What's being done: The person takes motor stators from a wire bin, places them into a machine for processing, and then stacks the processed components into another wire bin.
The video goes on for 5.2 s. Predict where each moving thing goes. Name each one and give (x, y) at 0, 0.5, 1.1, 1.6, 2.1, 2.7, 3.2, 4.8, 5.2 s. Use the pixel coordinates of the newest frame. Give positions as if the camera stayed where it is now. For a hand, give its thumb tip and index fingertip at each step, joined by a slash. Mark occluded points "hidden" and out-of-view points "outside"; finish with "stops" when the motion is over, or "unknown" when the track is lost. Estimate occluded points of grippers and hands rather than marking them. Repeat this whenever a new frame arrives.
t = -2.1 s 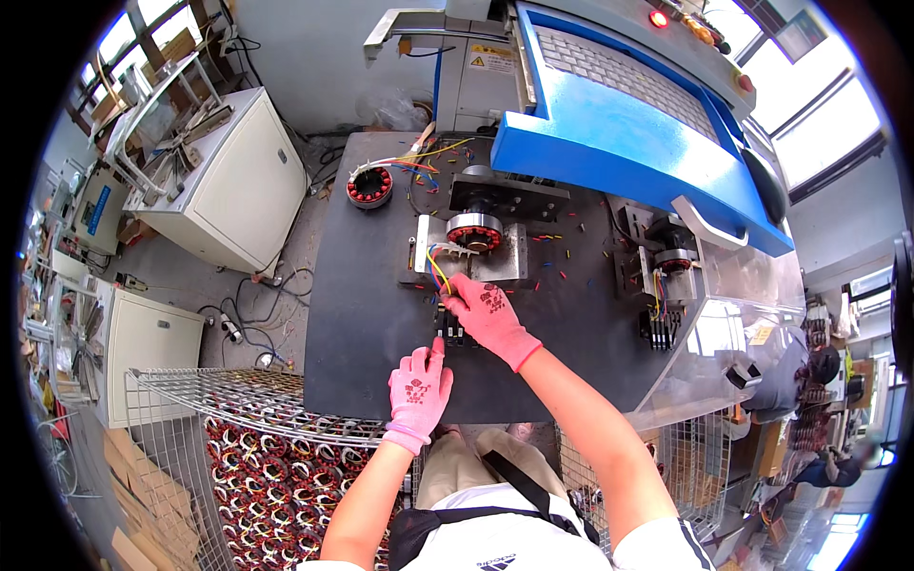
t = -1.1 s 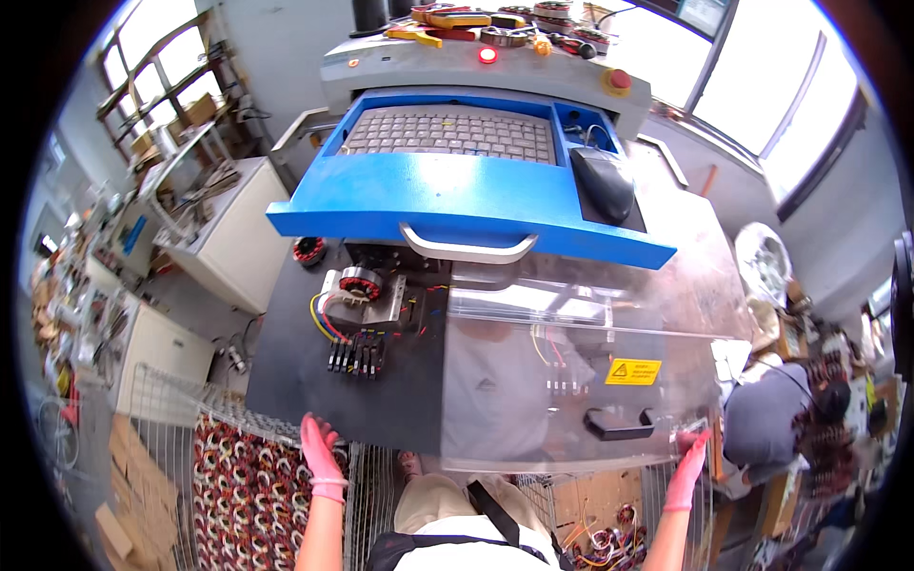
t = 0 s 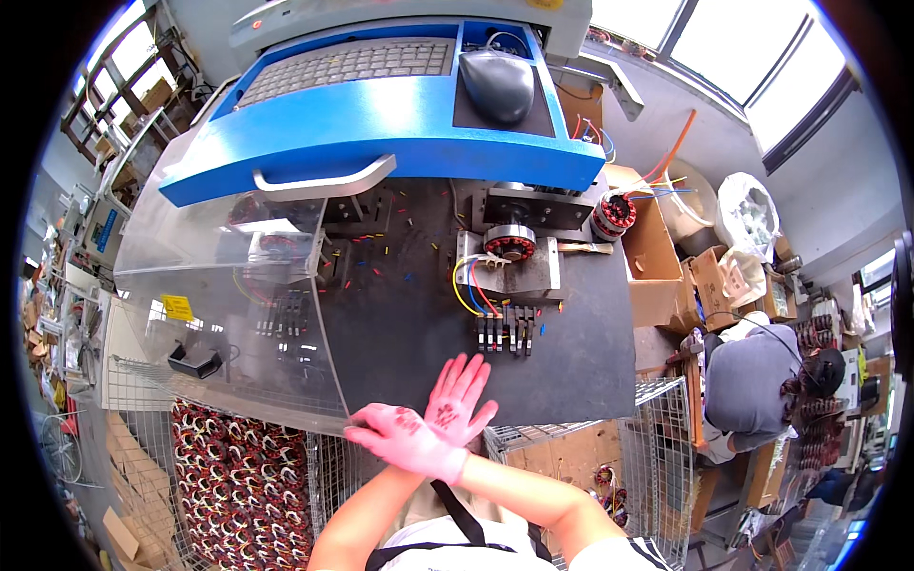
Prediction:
clear sliding safety cover: (226, 311) (242, 335) stops
red-wound stator with leads: (508, 243) (508, 243) (441, 459) outside outside outside outside outside outside
left hand: (490, 405)/(484, 366) (497, 384)/(496, 352) (390, 435)/(453, 410) outside/(356, 556) outside outside outside stops
right hand: (356, 432)/(357, 420) (511, 275)/(510, 251) (468, 421)/(467, 382) (323, 545)/(315, 528) outside outside outside outside outside

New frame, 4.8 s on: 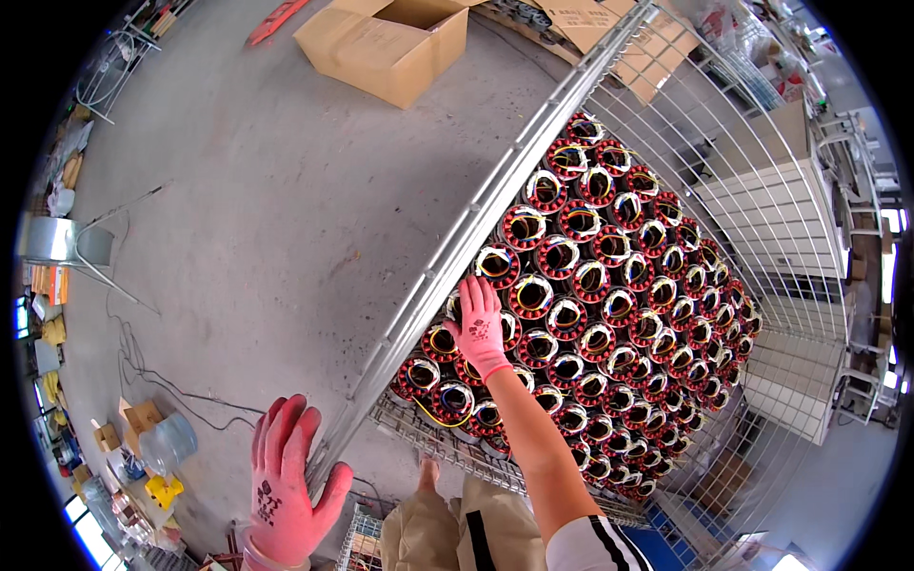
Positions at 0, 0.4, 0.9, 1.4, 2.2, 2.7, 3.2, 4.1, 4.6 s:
red-wound stator with leads: (463, 305) (469, 318) (478, 335) (489, 356) hidden hidden hidden hidden hidden
left hand: (337, 472)/(310, 415) (345, 481)/(310, 422) (341, 478)/(304, 415) (322, 411)/(297, 345) outside outside outside outside outside
right hand: (448, 322)/(467, 282) (447, 307)/(472, 273) (445, 306)/(469, 268) (557, 480)/(582, 464) outside (405, 568)/(405, 566) (412, 560)/(413, 558) outside outside

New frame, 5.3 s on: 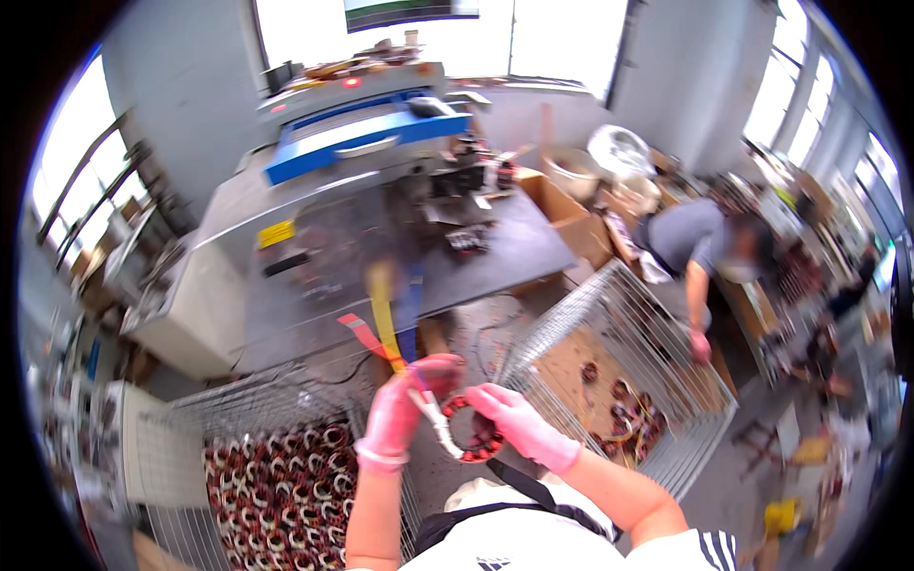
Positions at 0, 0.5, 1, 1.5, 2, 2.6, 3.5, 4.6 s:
red-wound stator with leads: (471, 427) (475, 444) (467, 446) (519, 463) (524, 429) (523, 279) (442, 197) (442, 197)
left hand: (393, 372)/(433, 373) (403, 386)/(443, 388) (388, 383)/(413, 402) (257, 410)/(271, 413) (404, 376)/(409, 359) (463, 328)/(461, 325) (438, 242)/(434, 237) (473, 288)/(463, 271)
right hand: (461, 394)/(451, 410) (480, 400)/(467, 424) (465, 427)/(473, 418) (515, 445)/(518, 424) (530, 416)/(531, 397) (513, 287)/(518, 271) (441, 202)/(440, 190) (451, 241)/(452, 239)

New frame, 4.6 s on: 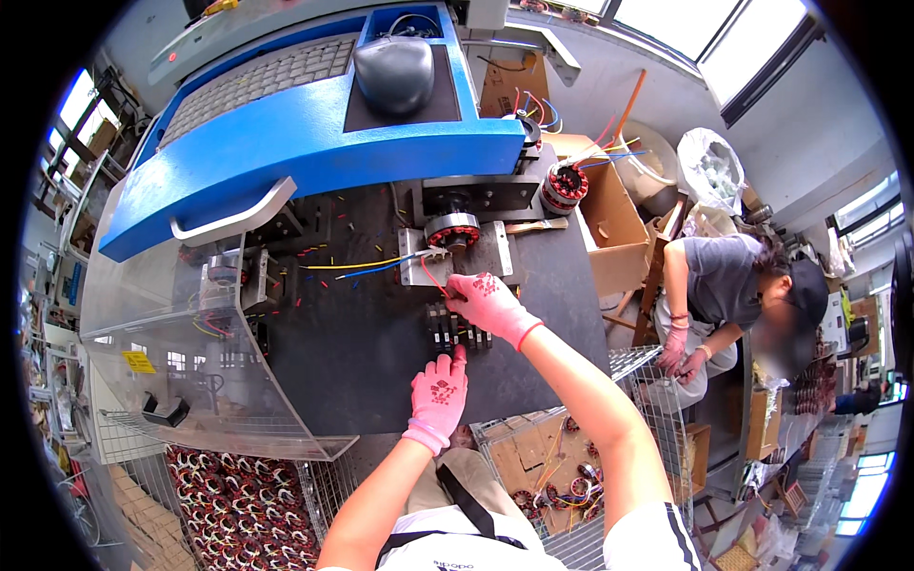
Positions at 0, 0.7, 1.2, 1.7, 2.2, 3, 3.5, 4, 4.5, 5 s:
clear sliding safety cover: (188, 360) (188, 360) (188, 360) (188, 360) (188, 360) (188, 360) (188, 360) (188, 360) (188, 360) (208, 354)
left hand: (465, 378)/(458, 348) (458, 375)/(447, 346) (456, 380)/(448, 349) (357, 262)/(359, 248) (456, 387)/(442, 348) (435, 381)/(413, 350) (440, 391)/(423, 360) (439, 391)/(421, 362) (434, 392)/(422, 366) (399, 499)/(393, 479)
right hand: (450, 306)/(454, 297) (438, 297)/(447, 300) (443, 306)/(448, 295) (419, 278)/(409, 308) (445, 303)/(454, 299) (453, 290)/(460, 278) (472, 249)/(472, 215) (470, 248)/(473, 210) (458, 316)/(459, 303) (342, 447)/(336, 431)

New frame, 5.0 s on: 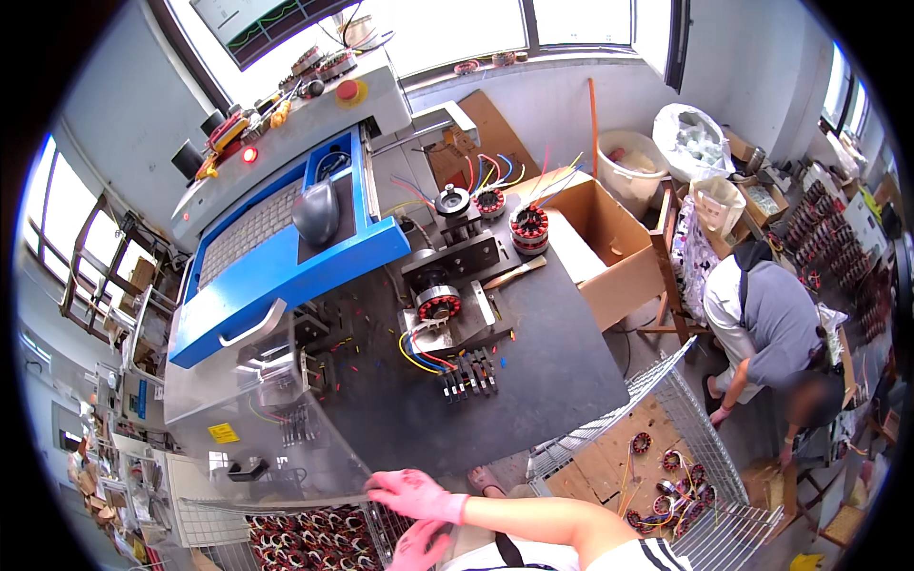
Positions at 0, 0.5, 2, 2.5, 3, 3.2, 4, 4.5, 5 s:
clear sliding safety cover: (260, 431) (447, 381) (485, 366) stops
red-wound stator with leads: (276, 364) (276, 364) (269, 429) outside outside outside outside stops
left hand: (446, 541)/(440, 525) (356, 533)/(343, 520) (279, 483)/(282, 463) outside outside outside outside stops
right hand: (373, 493)/(370, 482) (626, 382)/(613, 392) (264, 426)/(265, 406) (299, 565)/(301, 560) outside outside outside stops

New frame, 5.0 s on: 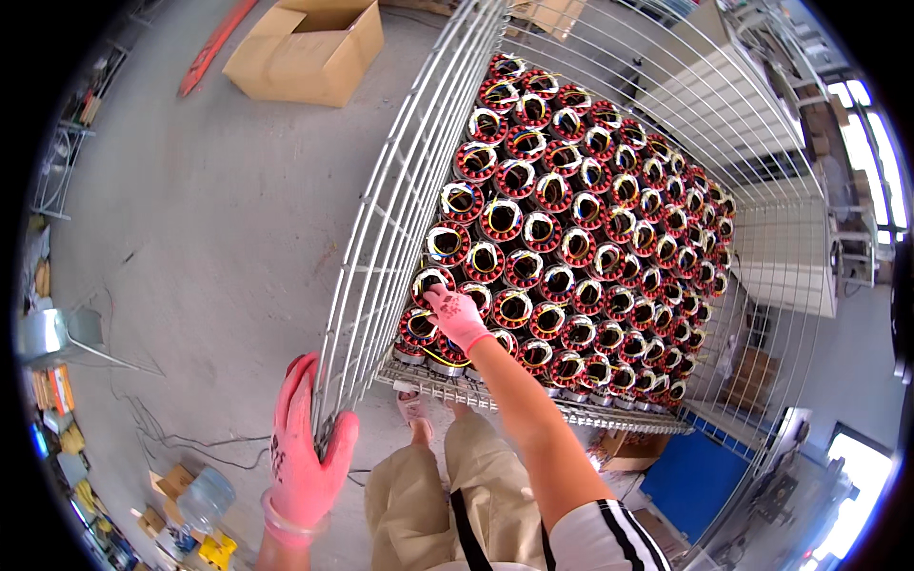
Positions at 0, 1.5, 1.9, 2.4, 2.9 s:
red-wound stator with leads: hidden (525, 560) (516, 549) outside outside
left hand: (341, 418)/(315, 362) (599, 564)/(619, 561) (599, 564)/(615, 561) outside/(589, 570) outside
right hand: (432, 317)/(434, 301) (512, 559)/(507, 555) (524, 542)/(519, 542) outside outside

